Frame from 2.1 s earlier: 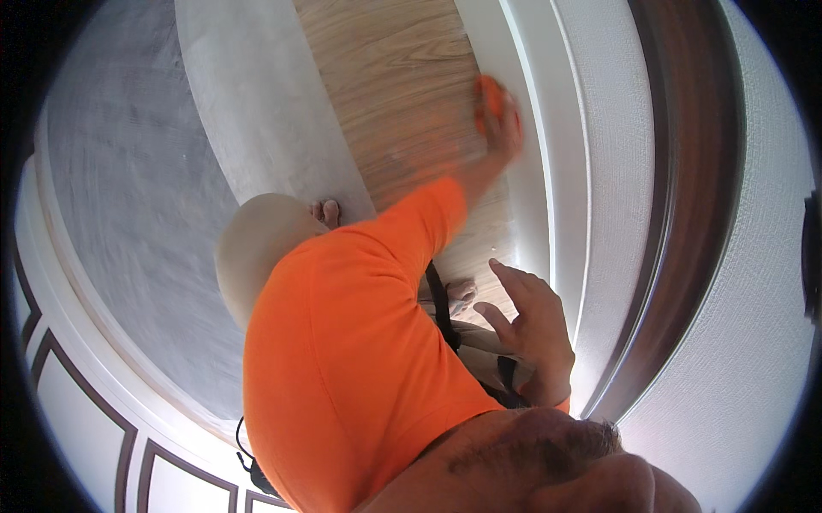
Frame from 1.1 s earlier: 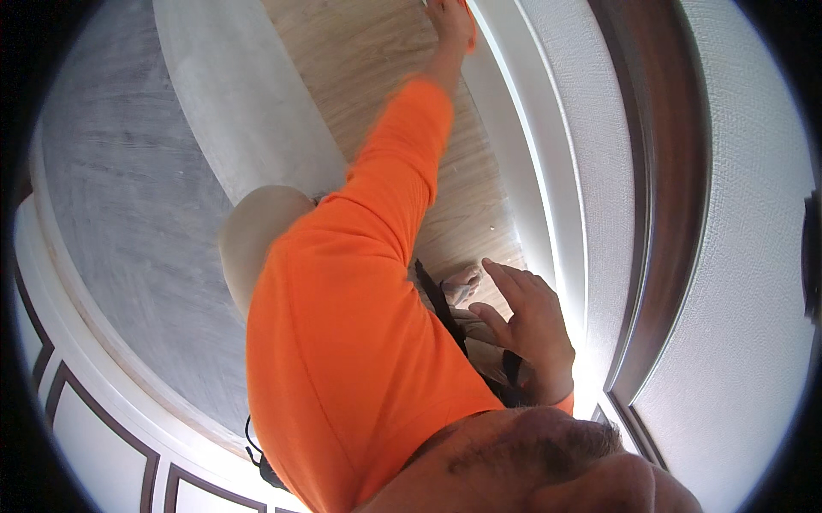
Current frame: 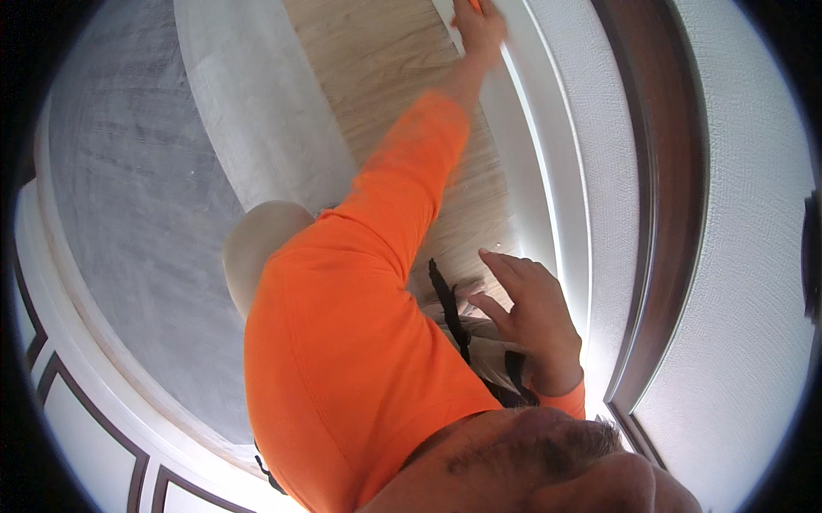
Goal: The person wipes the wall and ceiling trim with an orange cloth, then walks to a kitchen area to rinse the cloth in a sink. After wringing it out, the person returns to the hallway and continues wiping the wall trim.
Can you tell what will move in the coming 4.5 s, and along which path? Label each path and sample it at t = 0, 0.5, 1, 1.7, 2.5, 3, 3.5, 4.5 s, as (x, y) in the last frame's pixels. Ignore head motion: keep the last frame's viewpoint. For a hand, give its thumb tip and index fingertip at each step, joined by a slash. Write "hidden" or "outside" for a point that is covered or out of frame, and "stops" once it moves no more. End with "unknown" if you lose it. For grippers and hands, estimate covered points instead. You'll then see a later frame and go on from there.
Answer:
orange cloth: (475, 8) (502, 63) (524, 86) (494, 1) outside outside outside outside
left hand: outside (521, 70)/(489, 48) (535, 83)/(507, 56) (512, 10)/outside outside outside outside outside
right hand: (477, 299)/(487, 250) (468, 276)/(477, 220) (473, 239)/(491, 179) outside (485, 23)/(499, 26) (414, 2)/outside (441, 39)/(463, 4) (431, 41)/(443, 15)

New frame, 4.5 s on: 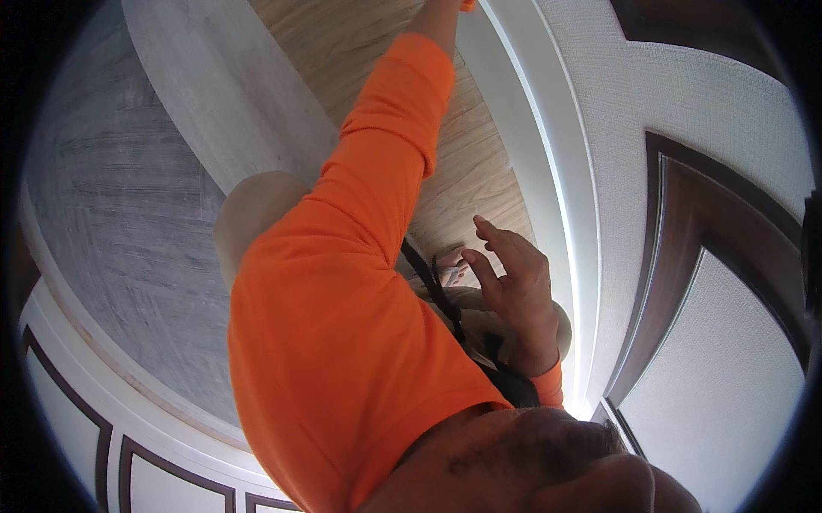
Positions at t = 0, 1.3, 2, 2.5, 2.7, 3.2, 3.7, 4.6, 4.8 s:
orange cloth: (467, 5) (502, 51) (502, 102) outside (495, 88) (461, 25) (442, 13) (542, 111) (522, 25)
left hand: outside (477, 23)/(467, 27) (482, 68)/(477, 73) outside (510, 68)/(481, 60) (484, 12)/(458, 10) outside (573, 133)/(540, 78) outside
right hand: (465, 257)/(478, 221) (479, 264)/(490, 230) (478, 274)/(490, 237) (474, 273)/(486, 236) (468, 260)/(478, 223) (462, 253)/(473, 218) (463, 255)/(472, 220) (454, 253)/(466, 215) (466, 260)/(477, 224)

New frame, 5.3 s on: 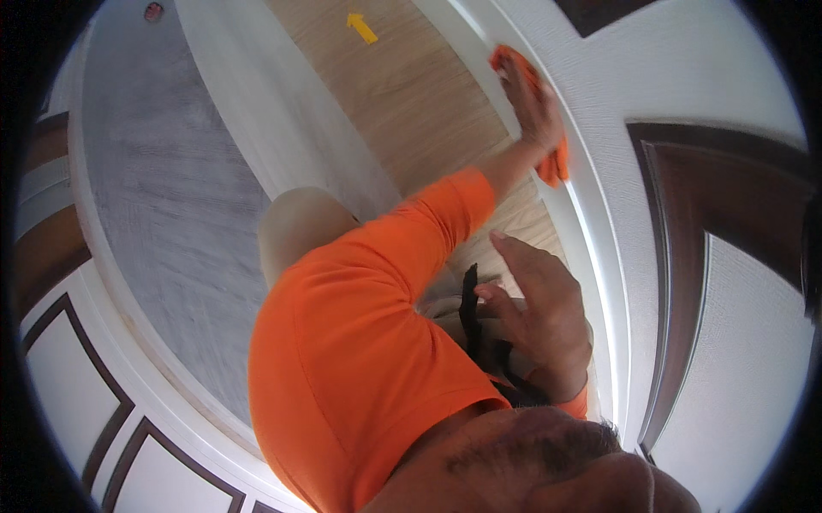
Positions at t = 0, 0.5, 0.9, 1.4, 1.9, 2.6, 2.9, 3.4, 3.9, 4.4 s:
orange cloth: (533, 106) (534, 115) outside outside outside outside outside outside outside outside
left hand: (547, 84)/(507, 54) (558, 118)/(512, 76) outside outside outside outside outside outside outside outside
right hand: (484, 287)/(500, 236) (497, 231)/(522, 182) (477, 184)/(501, 151) (415, 128)/(434, 113) (377, 71)/(391, 49) (400, 108)/(414, 77) (381, 105)/(393, 70) (372, 115)/(387, 87) (354, 98)/(369, 71) (351, 96)/(367, 70)

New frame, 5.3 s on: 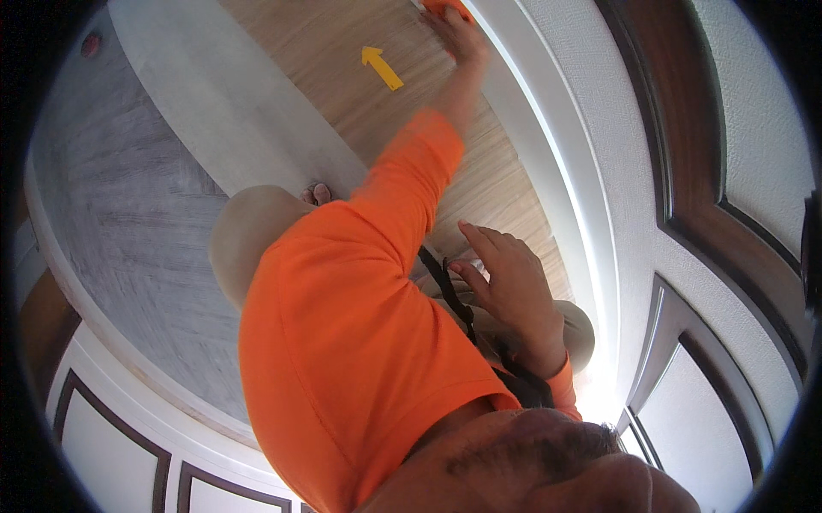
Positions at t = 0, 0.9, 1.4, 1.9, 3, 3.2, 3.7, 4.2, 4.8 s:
orange cloth: (446, 9) (457, 36) (462, 52) (537, 173) (480, 77) (466, 59) (472, 42) (451, 23) outside
left hand: (457, 11)/(436, 8) outside (473, 47)/(452, 45) (528, 128)/(538, 140) outside (460, 47)/(449, 39) (470, 33)/(448, 28) outside outside
right hand: (460, 266)/(468, 224) (460, 270)/(466, 225) (451, 279)/(461, 229) (452, 278)/(460, 229) (446, 272)/(455, 223) (443, 271)/(446, 220) (446, 273)/(455, 222) (454, 272)/(466, 226) (518, 324)/(534, 261)

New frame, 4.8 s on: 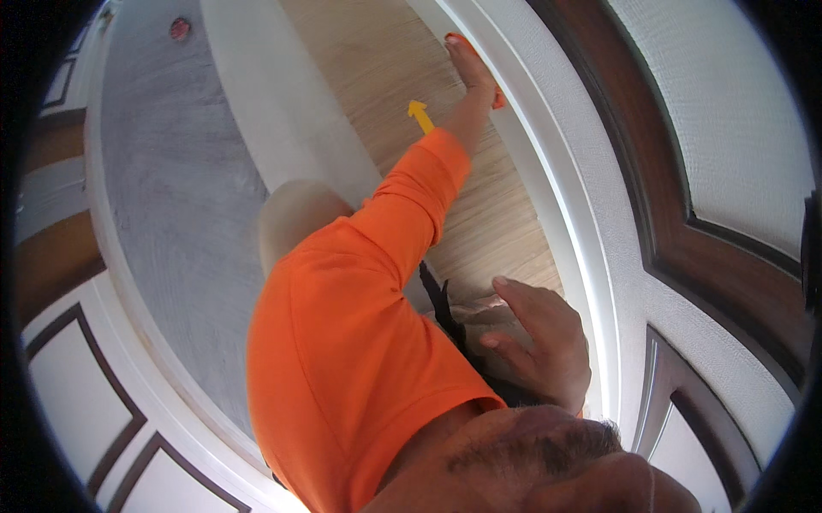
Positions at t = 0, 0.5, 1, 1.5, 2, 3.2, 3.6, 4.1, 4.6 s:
orange cloth: (475, 67) (525, 148) (462, 24) (451, 9) (488, 79) (481, 76) outside outside outside
left hand: (476, 48)/(475, 43) (509, 106)/(502, 107) outside outside/(440, 6) (464, 42)/(466, 48) (484, 58)/(466, 62) outside outside outside
right hand: (487, 340)/(508, 280) (508, 245)/(523, 208) (490, 174)/(508, 169) (408, 25)/(436, 24) (377, 57)/(403, 30) (376, 57)/(395, 44) (392, 54)/(415, 45) (393, 51)/(416, 45) (384, 49)/(406, 44)

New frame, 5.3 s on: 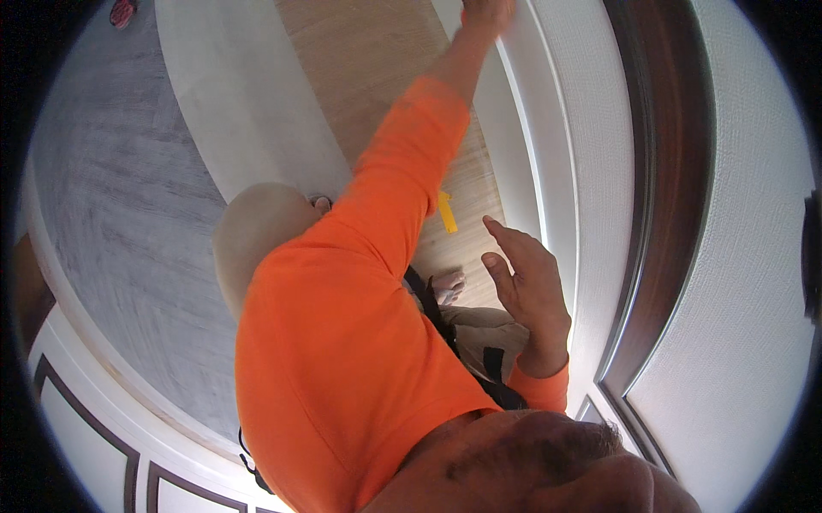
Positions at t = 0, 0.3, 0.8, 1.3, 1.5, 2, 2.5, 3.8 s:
orange cloth: (483, 13) (550, 144) (509, 34) (494, 6) (508, 42) (495, 13) (508, 66) (505, 142)
left hand: outside (569, 149)/(527, 95) outside outside (530, 63)/(499, 32) outside (533, 56)/(503, 24) (497, 107)/(477, 95)
right hand: (482, 255)/(490, 221) (467, 256)/(477, 216) (478, 264)/(488, 226) (481, 257)/(490, 222) (469, 254)/(477, 215) (475, 263)/(485, 222) (478, 270)/(490, 229) (473, 275)/(485, 235)

